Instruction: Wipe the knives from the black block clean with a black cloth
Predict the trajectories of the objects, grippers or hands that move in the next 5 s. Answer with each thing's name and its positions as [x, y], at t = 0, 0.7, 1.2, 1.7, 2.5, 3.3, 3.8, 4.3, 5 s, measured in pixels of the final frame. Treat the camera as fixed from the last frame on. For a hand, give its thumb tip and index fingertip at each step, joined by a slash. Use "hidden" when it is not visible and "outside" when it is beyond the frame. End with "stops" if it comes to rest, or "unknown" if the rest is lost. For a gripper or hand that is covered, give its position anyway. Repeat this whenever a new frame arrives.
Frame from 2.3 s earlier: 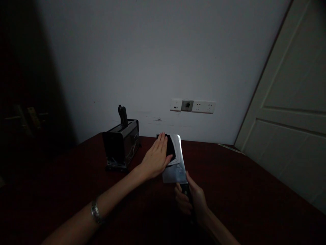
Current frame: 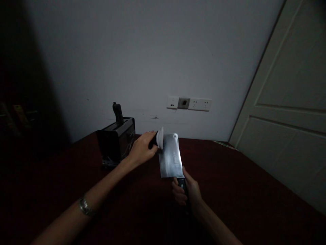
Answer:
steel cleaver with black handle: [174, 167] [172, 174] [175, 172] [175, 172] [171, 173] [168, 169] [175, 163] [173, 153] [168, 156]
black and grey folded cloth: [157, 140] [173, 161] [165, 155] [165, 155] [163, 150] [135, 143] [147, 175] [134, 199] [134, 199]
left hand: [154, 145]/[161, 133] [166, 162]/[178, 163] [173, 170]/[174, 167] [177, 172]/[174, 163] [172, 163]/[173, 144] [140, 136]/[140, 134] [155, 160]/[156, 152] [141, 156]/[142, 148] [146, 164]/[150, 158]
right hand: [182, 166]/[178, 184] [179, 169]/[177, 187] [181, 167]/[178, 186] [181, 168]/[177, 186] [178, 168]/[174, 189] [179, 167]/[175, 187] [185, 163]/[181, 181] [181, 154]/[177, 168] [176, 155]/[170, 170]

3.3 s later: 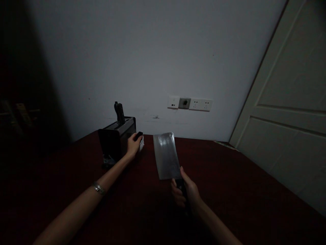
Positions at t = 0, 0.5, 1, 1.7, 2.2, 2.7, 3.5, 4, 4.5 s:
steel cleaver with black handle: [170, 167] [176, 161] [174, 152] [169, 155] [167, 154] [173, 151] [165, 150] [167, 151] [163, 153]
black and grey folded cloth: [140, 141] [151, 171] [139, 194] stops
left hand: [142, 136]/[141, 133] [156, 158]/[157, 151] [143, 155]/[143, 147] [148, 163]/[151, 157] [147, 162]/[152, 158] [166, 171]/[172, 175] [164, 162]/[171, 163] unknown
right hand: [180, 165]/[176, 185] [186, 162]/[182, 179] [182, 153]/[178, 167] [177, 154]/[171, 168] [175, 155]/[168, 168] [182, 152]/[170, 165] [171, 158]/[160, 165] [170, 156]/[160, 165] [174, 154]/[164, 164]

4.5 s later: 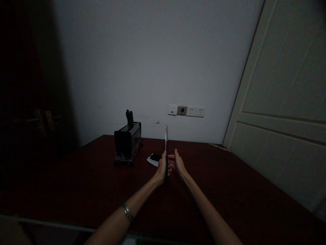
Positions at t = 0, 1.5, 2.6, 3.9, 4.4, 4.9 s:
black and grey folded cloth: [155, 159] [166, 157] [164, 124] [162, 125] [163, 128] [164, 131]
left hand: [166, 151]/[169, 163] [158, 149]/[159, 161] [161, 151]/[161, 167] [160, 150]/[160, 166] stops
right hand: [175, 149]/[167, 158] [167, 159]/[166, 158] [164, 131]/[162, 122] [162, 134]/[157, 125] [165, 136]/[159, 127] [168, 140]/[161, 129]

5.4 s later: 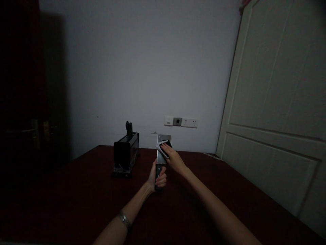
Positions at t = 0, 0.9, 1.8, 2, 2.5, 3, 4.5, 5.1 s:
black and grey folded cloth: [166, 148] [169, 144] [166, 157] [168, 145] [162, 153] [162, 147] [167, 148] [166, 152]
right hand: [166, 155]/[160, 145] [169, 150]/[164, 140] [168, 167]/[161, 154] [169, 153]/[163, 141] [165, 165]/[156, 151] [164, 157]/[156, 145] [173, 159]/[162, 148] [174, 162]/[160, 154]

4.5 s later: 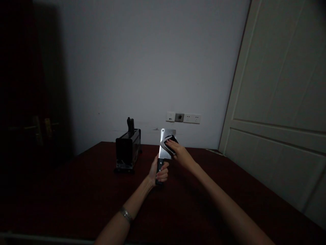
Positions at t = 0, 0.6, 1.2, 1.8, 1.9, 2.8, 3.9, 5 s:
steel cleaver with black handle: [164, 152] [166, 151] [166, 150] [165, 152] [166, 149] [170, 154] [165, 149] [166, 152]
black and grey folded cloth: [170, 144] [168, 148] [166, 151] [167, 145] [165, 150] [171, 134] [169, 149] [170, 139]
right hand: [176, 155]/[164, 144] [177, 158]/[162, 150] [172, 162]/[160, 154] [165, 153]/[160, 149] [164, 158]/[158, 154] [168, 140]/[164, 136] [168, 158]/[163, 153] [168, 144]/[164, 141]

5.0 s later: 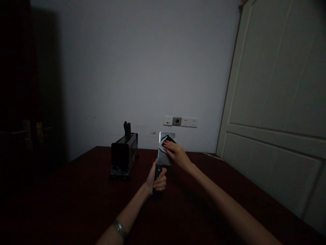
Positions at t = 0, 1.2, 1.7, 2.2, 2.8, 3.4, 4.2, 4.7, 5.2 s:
steel cleaver with black handle: [164, 157] [167, 160] [168, 160] [164, 158] [163, 156] [169, 153] [170, 154] [166, 156] [168, 156]
black and grey folded cloth: [168, 144] [168, 147] [169, 140] [170, 150] [166, 156] [163, 157] [160, 156] [167, 159] [185, 162]
left hand: [158, 160]/[159, 177] [162, 162]/[162, 180] [162, 163]/[163, 181] [159, 161]/[160, 178] [161, 169]/[159, 177] [166, 179]/[163, 178] [168, 179]/[161, 181] [165, 177]/[163, 177] [167, 169]/[166, 175]
right hand: [165, 149]/[161, 145] [167, 154]/[162, 150] [167, 145]/[162, 141] [169, 159]/[164, 154] [166, 163]/[161, 157] [164, 166]/[159, 164] [161, 165]/[157, 165] [170, 168]/[165, 168] [185, 156]/[185, 154]

